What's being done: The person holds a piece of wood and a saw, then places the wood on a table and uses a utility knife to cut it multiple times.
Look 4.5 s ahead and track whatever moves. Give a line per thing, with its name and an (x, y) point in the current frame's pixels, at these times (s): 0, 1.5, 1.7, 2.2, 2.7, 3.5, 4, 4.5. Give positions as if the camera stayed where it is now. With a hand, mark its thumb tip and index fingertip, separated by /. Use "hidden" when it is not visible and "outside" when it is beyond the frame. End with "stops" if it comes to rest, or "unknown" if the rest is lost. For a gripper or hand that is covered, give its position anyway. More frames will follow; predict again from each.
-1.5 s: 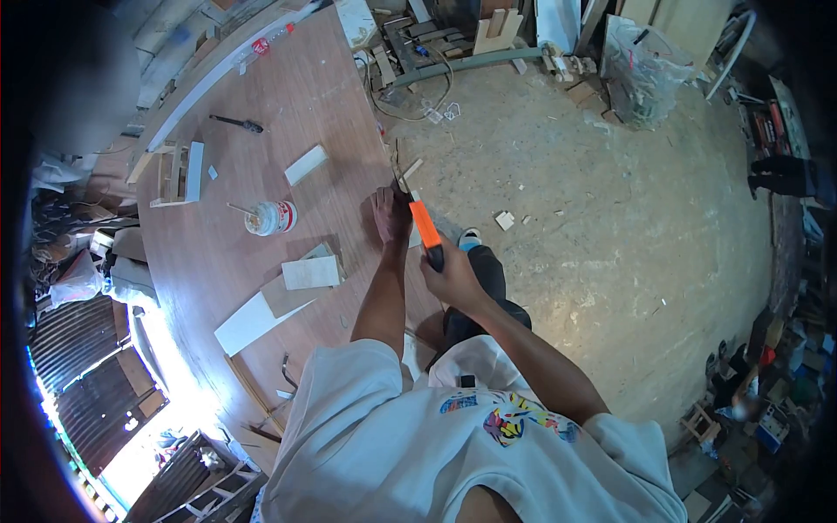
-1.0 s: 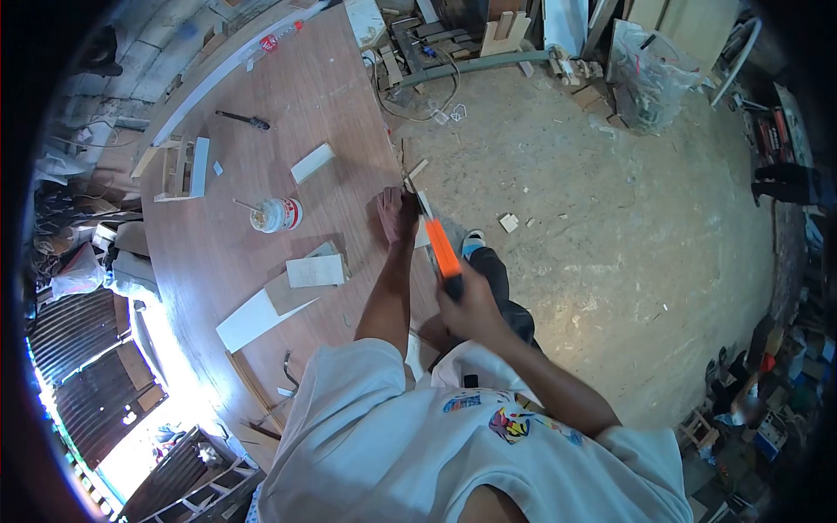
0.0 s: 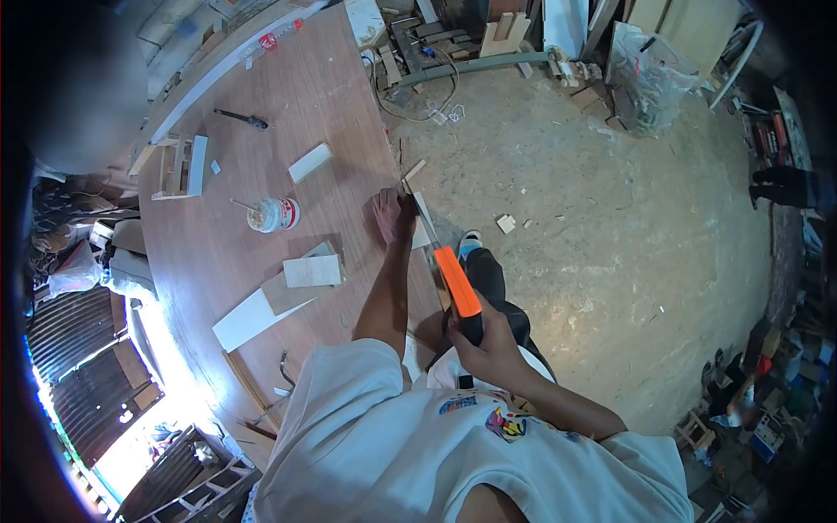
hand saw with orange and black handle: (445, 258) (423, 222) (433, 212) (420, 161) (436, 231) (422, 213) (417, 210) (429, 219)
right hand: (448, 319)/(445, 298) (426, 276)/(426, 262) (432, 260)/(436, 249) (409, 181)/(416, 179) (438, 281)/(440, 267) (425, 264)/(425, 249) (425, 260)/(426, 247) (436, 271)/(436, 258)

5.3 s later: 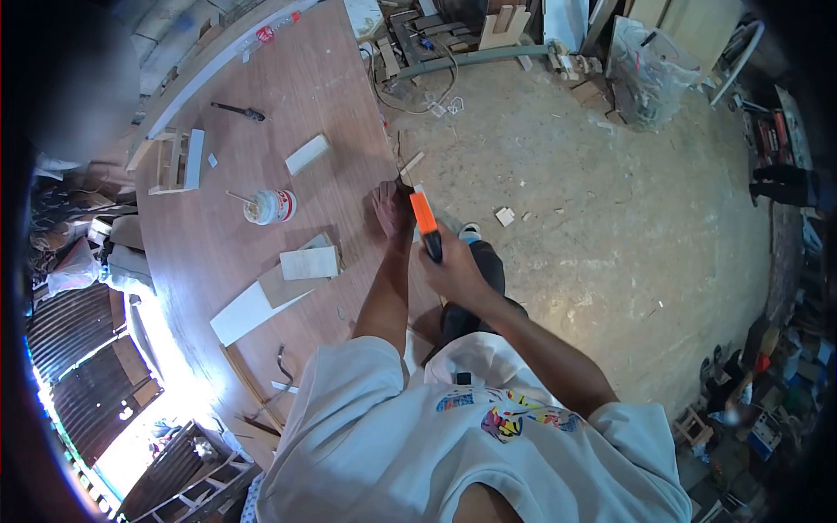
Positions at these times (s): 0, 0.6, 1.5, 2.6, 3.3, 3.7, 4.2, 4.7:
hand saw with orange and black handle: (420, 201) (417, 204) (444, 254) (436, 246) (440, 215) (429, 200) (426, 232) (425, 209)
white rectangular wood piece: (416, 230) (428, 207) (423, 222) (423, 222) (423, 229) (422, 230) (424, 213) (418, 230)
right hand: (424, 253)/(427, 241) (424, 257)/(425, 241) (448, 313)/(447, 291) (441, 312)/(443, 292) (440, 271)/(446, 260) (431, 242)/(435, 231) (433, 303)/(441, 279) (426, 261)/(430, 242)

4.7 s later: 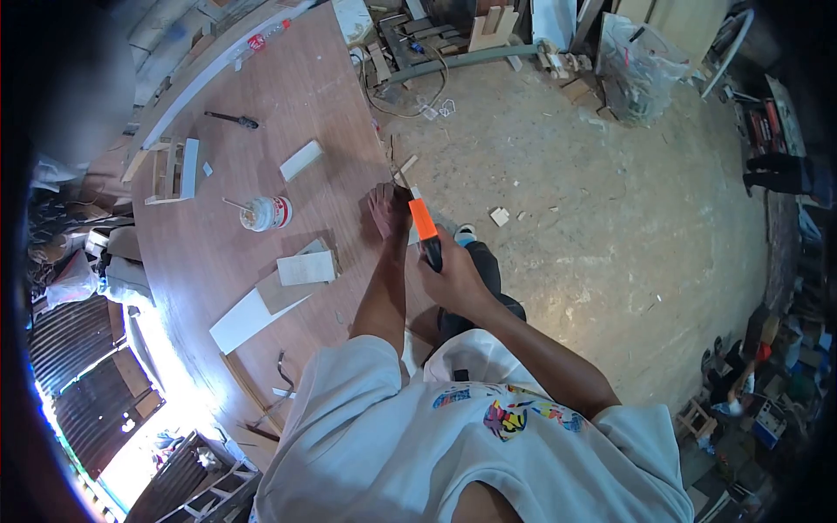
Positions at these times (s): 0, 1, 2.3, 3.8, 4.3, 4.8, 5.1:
hand saw with orange and black handle: (418, 209) (421, 199) (413, 204) (433, 230) (417, 201) (418, 224) (419, 201)
right hand: (422, 261)/(425, 242) (425, 249)/(427, 237) (418, 256)/(419, 242) (439, 302)/(439, 279) (421, 249)/(426, 240) (424, 294)/(429, 274) (427, 249)/(430, 239)

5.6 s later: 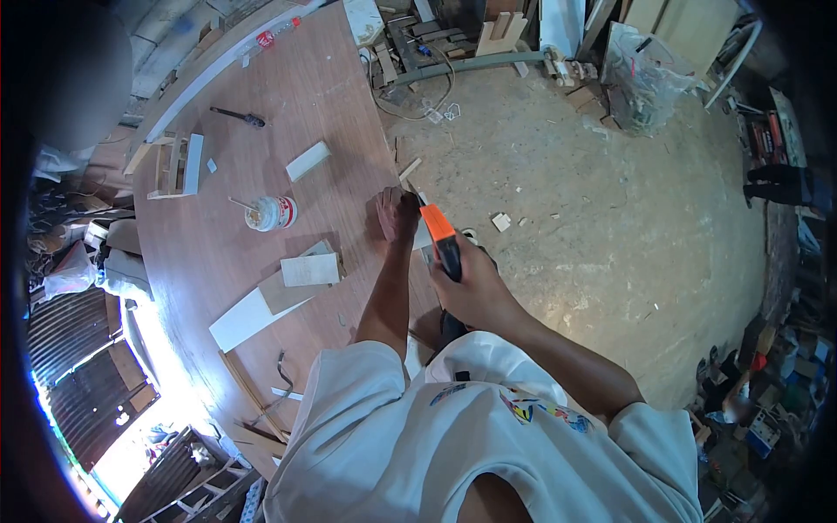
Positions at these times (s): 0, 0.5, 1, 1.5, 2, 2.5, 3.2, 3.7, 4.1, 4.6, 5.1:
hand saw with orange and black handle: (430, 214) (447, 246) (420, 183) (437, 223) (435, 208) (424, 198) (431, 229) (428, 200) (424, 191) (438, 204) (413, 175)
right hand: (436, 267)/(441, 260) (455, 318)/(461, 301) (417, 217)/(421, 208) (443, 280)/(447, 271) (441, 255)/(444, 243) (425, 244)/(429, 234) (435, 277)/(438, 264) (432, 232)/(433, 227) (417, 210)/(418, 208) (444, 230)/(446, 228) (409, 199)/(410, 197)

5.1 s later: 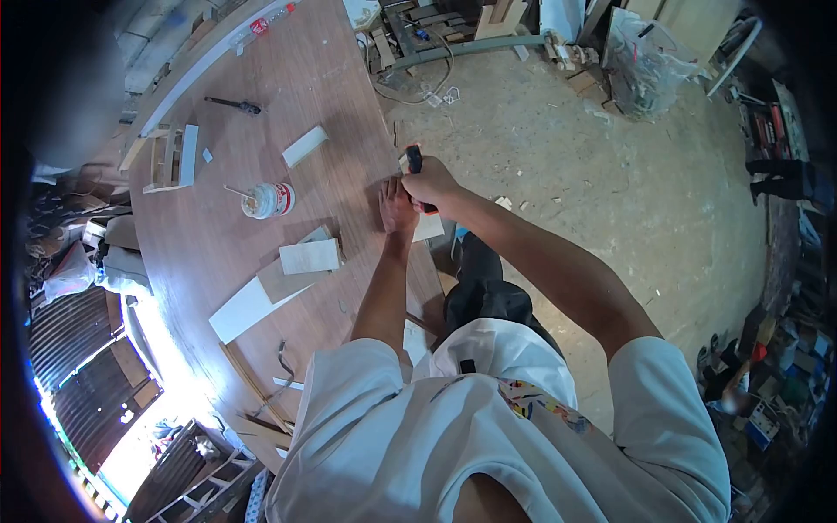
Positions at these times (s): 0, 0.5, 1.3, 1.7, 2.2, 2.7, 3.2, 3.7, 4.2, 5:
hand saw with orange and black handle: (413, 157) (438, 155) (411, 161) (431, 177) (413, 193) (531, 187) (520, 176) (494, 111) (453, 47) (422, 39)
white rectangular wood piece: (428, 225) (428, 224) (425, 228) (426, 229) (430, 210) (412, 207) (402, 199) (392, 155) (384, 110) (396, 84)
left hand: (415, 190)/(408, 183) (413, 187)/(407, 185) (416, 198)/(407, 183) (415, 191)/(410, 187) (408, 187)/(403, 185) (402, 180)/(393, 179) (422, 207)/(385, 197) (367, 164)/(399, 138) (351, 129)/(395, 83) (359, 103)/(411, 58)
right hand: (409, 181)/(410, 180) (432, 185)/(438, 182) (406, 183)/(406, 182) (425, 200)/(430, 200) (424, 278)/(429, 271) (528, 280)/(536, 285) (527, 268)/(536, 275) (527, 210)/(535, 214) (493, 125)/(500, 134) (469, 122)/(457, 106)

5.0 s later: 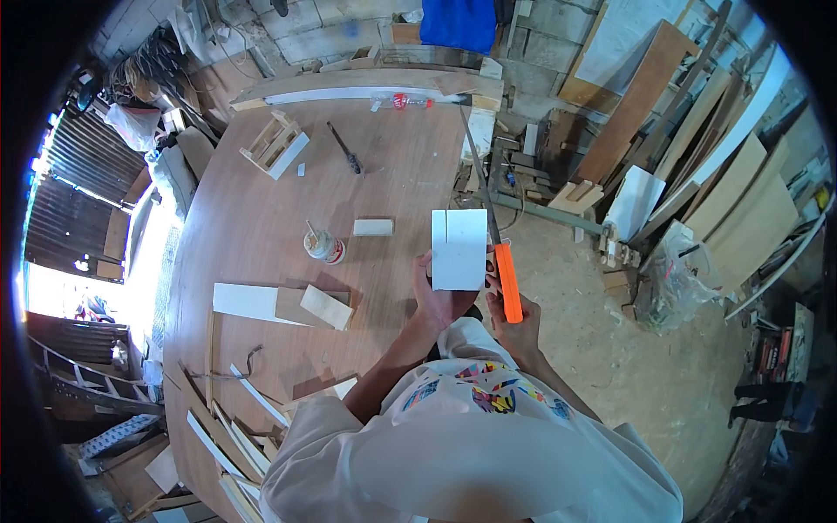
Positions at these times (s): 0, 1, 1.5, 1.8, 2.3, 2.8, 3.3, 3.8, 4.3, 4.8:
hand saw with orange and black handle: (493, 225) (521, 228) (514, 191) (529, 184) (508, 226) (486, 232) (487, 234) stops
white rectangular wood piece: (459, 250) (469, 260) (478, 271) (481, 279) (468, 278) (455, 275) stops
left hand: (431, 249)/(478, 237) (441, 259)/(482, 247) (453, 266)/(483, 262) (457, 272)/(494, 271) (439, 275)/(486, 267) (425, 276)/(473, 261) stops
right hand: (488, 298)/(487, 282) (493, 286)/(505, 289) (495, 275)/(506, 269) (514, 253)/(521, 254) (509, 286)/(507, 280) (486, 304)/(483, 292) (486, 306)/(483, 294) stops

